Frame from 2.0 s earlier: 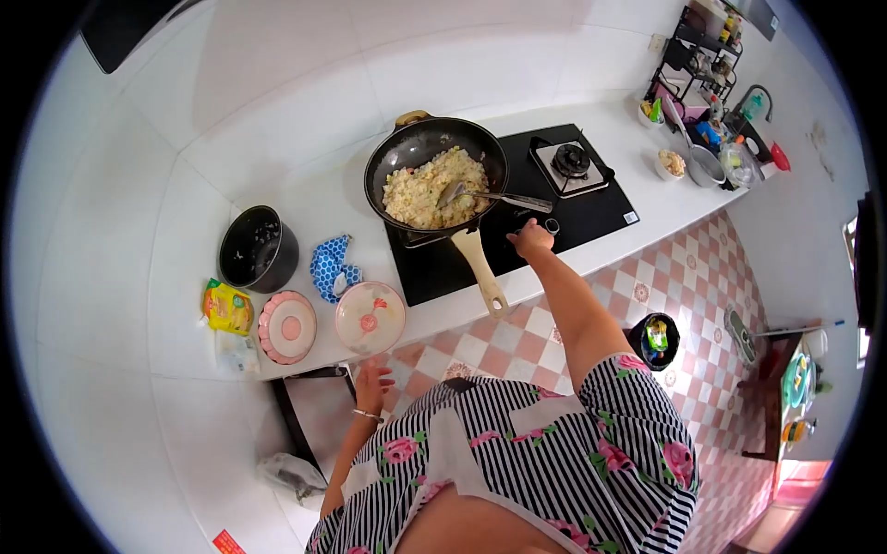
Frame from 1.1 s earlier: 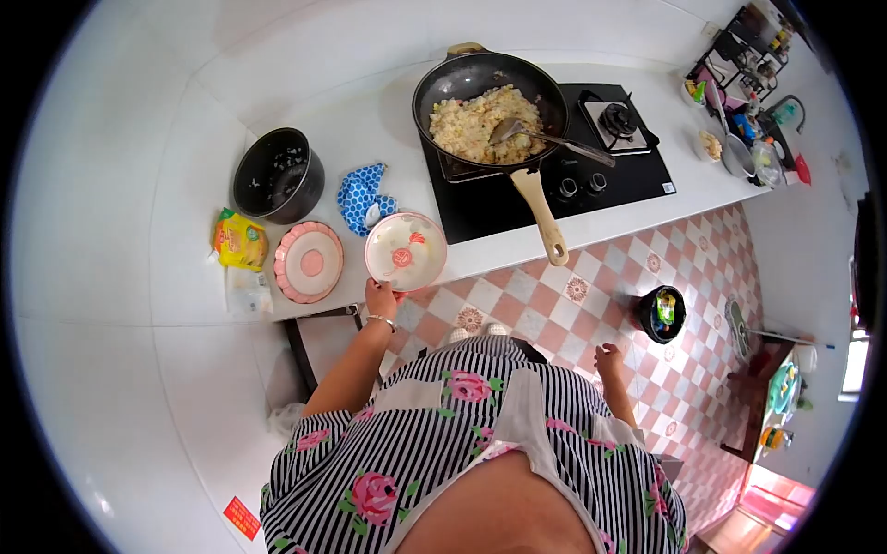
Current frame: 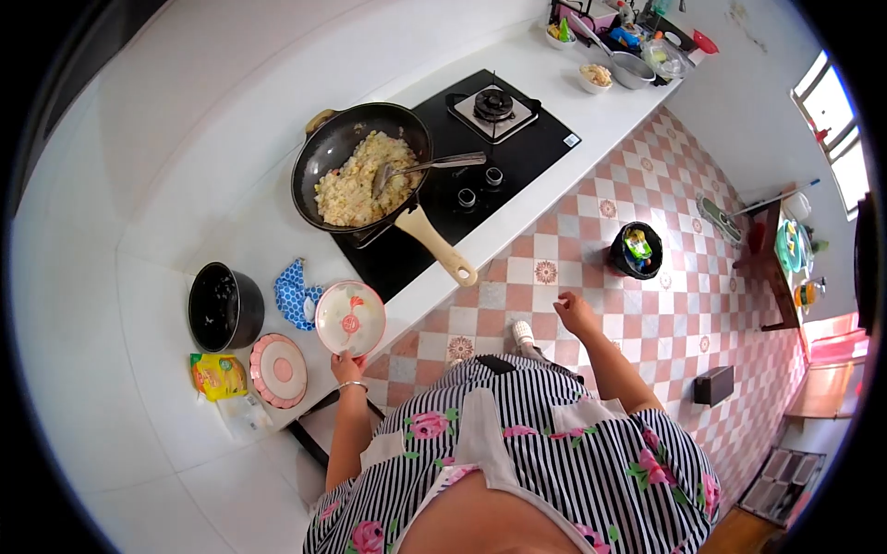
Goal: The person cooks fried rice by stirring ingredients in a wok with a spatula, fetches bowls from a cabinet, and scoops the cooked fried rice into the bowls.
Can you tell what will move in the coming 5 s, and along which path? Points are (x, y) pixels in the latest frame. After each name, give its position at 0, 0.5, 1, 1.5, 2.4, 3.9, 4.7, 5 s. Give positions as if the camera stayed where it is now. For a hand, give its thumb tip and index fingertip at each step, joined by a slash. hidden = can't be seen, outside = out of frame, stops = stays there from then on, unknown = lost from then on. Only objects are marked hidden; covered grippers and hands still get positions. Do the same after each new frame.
pink-rimmed floral bowl: (349, 319) (350, 317) (348, 318) (348, 318) (348, 318) (316, 313) (362, 202) (353, 215)
metal spatula: (416, 168) (416, 168) (409, 170) (428, 130) (417, 111) (403, 166) (420, 173) (389, 140)
left hand: (345, 348)/(344, 345) (343, 347)/(348, 348) (434, 232)/(445, 237) (434, 247)/(433, 251) (429, 253)/(426, 257) (316, 350)/(315, 348) (350, 234)/(351, 235) (344, 252)/(344, 250)
right hand: (556, 307)/(563, 299) (567, 229)/(568, 223) (452, 174)/(446, 155) (445, 114)/(438, 109) (428, 93)/(441, 92) (442, 163)/(447, 178) (473, 178)/(464, 165) (460, 145)/(455, 140)

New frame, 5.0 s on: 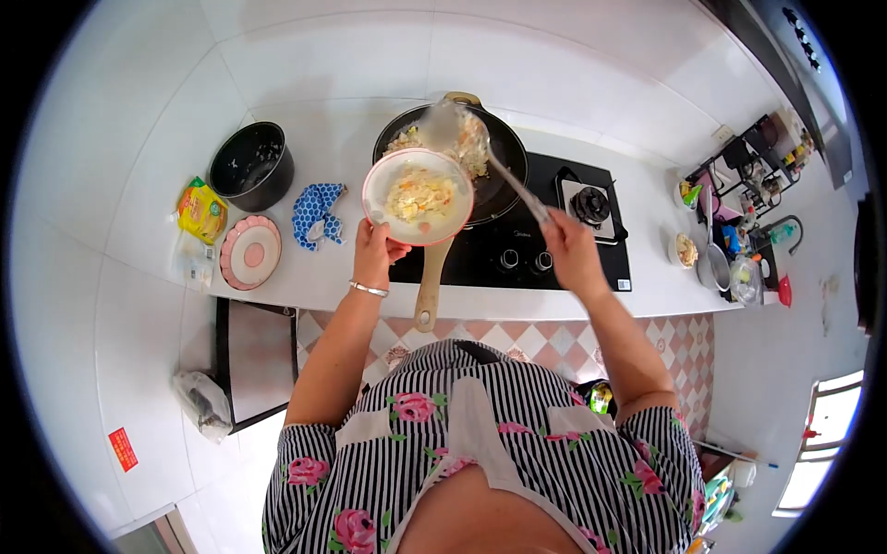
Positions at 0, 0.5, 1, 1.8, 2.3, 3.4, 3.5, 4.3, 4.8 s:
pink-rimmed floral bowl: (417, 197) (342, 243) (330, 253) (423, 181) (440, 180) (314, 238) (318, 236) (426, 170) (437, 168)
metal spatula: (496, 166) (526, 154) (469, 167) (497, 161) (497, 198) (454, 190) (458, 190) (482, 187) (504, 164)
left hand: (385, 220)/(386, 218) (319, 278)/(318, 271) (306, 290)/(306, 284) (395, 196)/(392, 196) (410, 199)/(409, 202) (292, 272)/(291, 266) (296, 268)/(296, 265) (396, 190)/(394, 189) (405, 185)/(406, 189)
right hand: (547, 224)/(546, 217) (553, 154)/(557, 160) (488, 170)/(492, 183) (534, 202)/(531, 198) (538, 248)/(541, 226) (479, 195)/(478, 207) (483, 197)/(482, 208) (523, 220)/(517, 228) (547, 212)/(551, 198)

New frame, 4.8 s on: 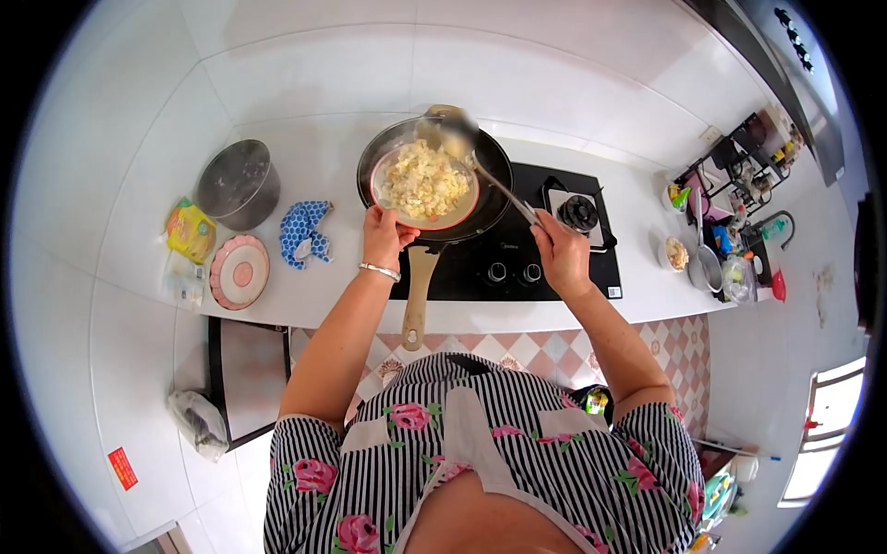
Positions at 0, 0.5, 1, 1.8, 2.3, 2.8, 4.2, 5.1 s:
pink-rimmed floral bowl: (424, 184) (410, 193) (368, 218) (326, 261) (334, 246) (399, 193) (328, 282) (325, 287)
metal spatula: (492, 180) (482, 178) (499, 169) (486, 175) (464, 183) (477, 184) (448, 164) (473, 217)
left hand: (393, 203)/(394, 207) (381, 214)/(379, 214) (336, 247)/(336, 242) (301, 295)/(301, 289) (305, 276)/(306, 272) (366, 216)/(366, 212) (304, 310)/(305, 303) (299, 307)/(305, 304)
right hand: (537, 227)/(540, 213) (530, 221)/(532, 203) (537, 189)/(540, 196) (511, 175)/(516, 182) (488, 194)/(485, 205) (519, 226)/(518, 219) (453, 183)/(451, 166) (490, 262)/(491, 243)

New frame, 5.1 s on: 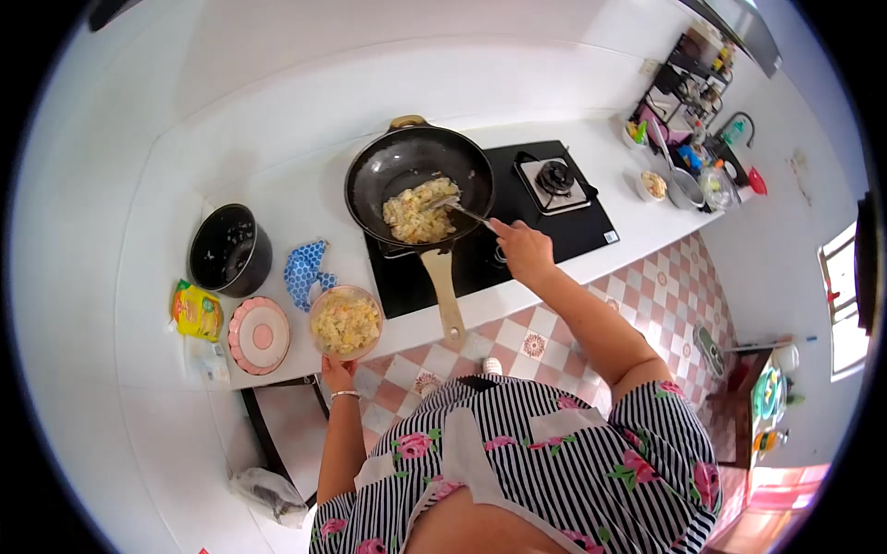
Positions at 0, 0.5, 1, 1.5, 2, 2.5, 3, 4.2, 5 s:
pink-rimmed floral bowl: (345, 323) (349, 305) (349, 305) hidden hidden hidden hidden hidden hidden
metal spatula: (464, 211) (451, 224) (451, 224) hidden hidden hidden hidden hidden hidden
left hand: (330, 349)/(334, 345) (346, 363)/(359, 365) (530, 304)/(525, 306) (627, 291)/(623, 294) (675, 369)/(670, 370) (698, 416)/(694, 412) (701, 543)/(698, 542) outside outside
right hand: (501, 242)/(496, 225) (594, 274)/(610, 253) (657, 365)/(662, 362) (602, 462)/(596, 467) (583, 493)/(578, 493) (646, 531)/(641, 530) outside unknown

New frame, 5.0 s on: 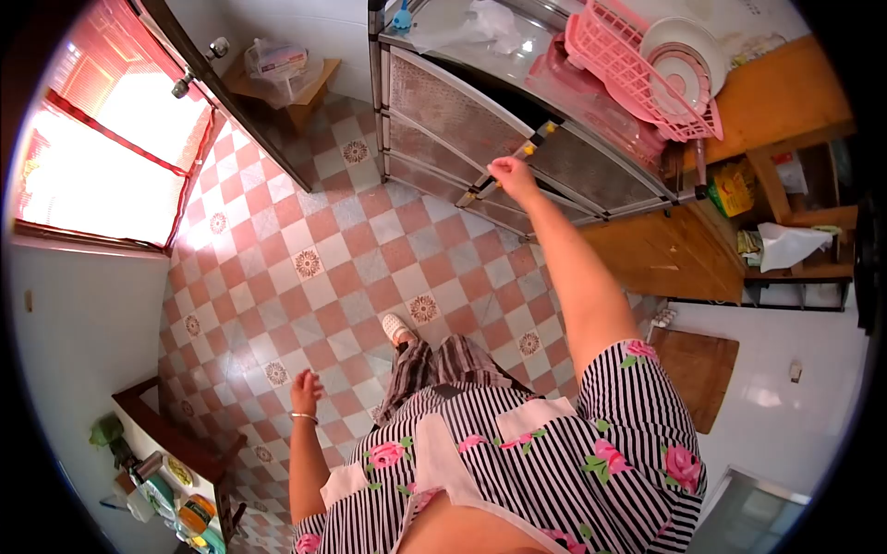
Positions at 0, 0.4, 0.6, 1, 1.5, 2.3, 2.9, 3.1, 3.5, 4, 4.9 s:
metal cabinet door with yellow knob: (589, 169) (560, 276) stops
perforated metal cabinet door with yellow knob: (455, 111) (464, 119) (457, 127) (467, 116) (450, 195) stops
metal-framed cabinet door with yellow knob: (432, 150) (432, 150) (432, 150) (432, 150) (444, 162) (418, 191) (386, 228) (376, 230) (360, 257) (370, 263) (356, 273)
small pink cup with handle: hidden hidden hidden hidden hidden (451, 166) (451, 166) (455, 174) (453, 194) (434, 191) (425, 199)
plain white bowl: hidden hidden hidden hidden hidden hidden hidden hidden (437, 208) (437, 208) (475, 186)
left hand: (308, 374)/(310, 370) (326, 365)/(326, 364) (367, 373)/(367, 373) (407, 356)/(406, 356) (395, 380)/(396, 379) (387, 326)/(382, 321) (382, 284)/(367, 268) (359, 281)/(343, 268) (353, 310)/(331, 297) (351, 317)/(339, 302) (331, 309)/(318, 299)
right hand: (487, 167)/(491, 165) (490, 172)/(495, 165) (484, 184)/(482, 191) (489, 167)/(485, 167) (499, 179)/(491, 183) (450, 248)/(442, 251) (442, 218)/(453, 211) (438, 200)/(445, 200) (441, 220)/(441, 227) (425, 211)/(426, 218) (470, 186)/(484, 171)

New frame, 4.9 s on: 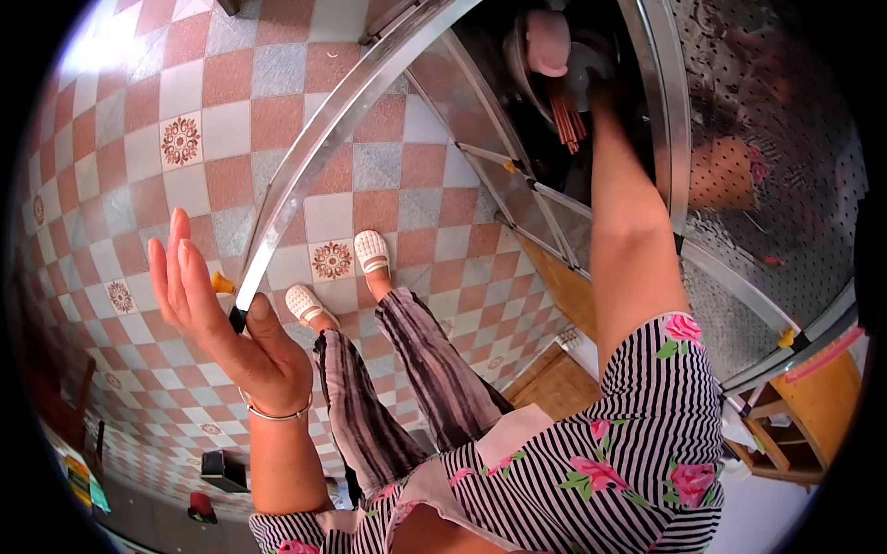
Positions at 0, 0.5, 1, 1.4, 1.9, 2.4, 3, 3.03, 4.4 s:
metal-framed cabinet door with yellow knob: (333, 125) (346, 118) (369, 110) (390, 87) (414, 78) (547, 80) (547, 80) (547, 80) hidden
plain white bowl: (588, 72) (576, 83) (598, 72) (601, 98) (538, 297) (565, 337) (370, 533) outside outside
pink bowl with white interior: hidden hidden hidden hidden (567, 243) (561, 280) (330, 491) (307, 518) outside
left hand: (251, 293)/(189, 234) (274, 305)/(225, 247) (303, 311)/(268, 252) (307, 309)/(297, 252) (375, 323)/(360, 275) (367, 445)/(337, 418) outside/(328, 550) outside outside
right hand: (583, 67)/(617, 64) (585, 64)/(599, 58) (612, 63)/(627, 68) (629, 93)/(629, 100) (564, 272)/(571, 248) (570, 293)/(581, 275) (361, 501)/(366, 486) (341, 527)/(343, 514) unknown

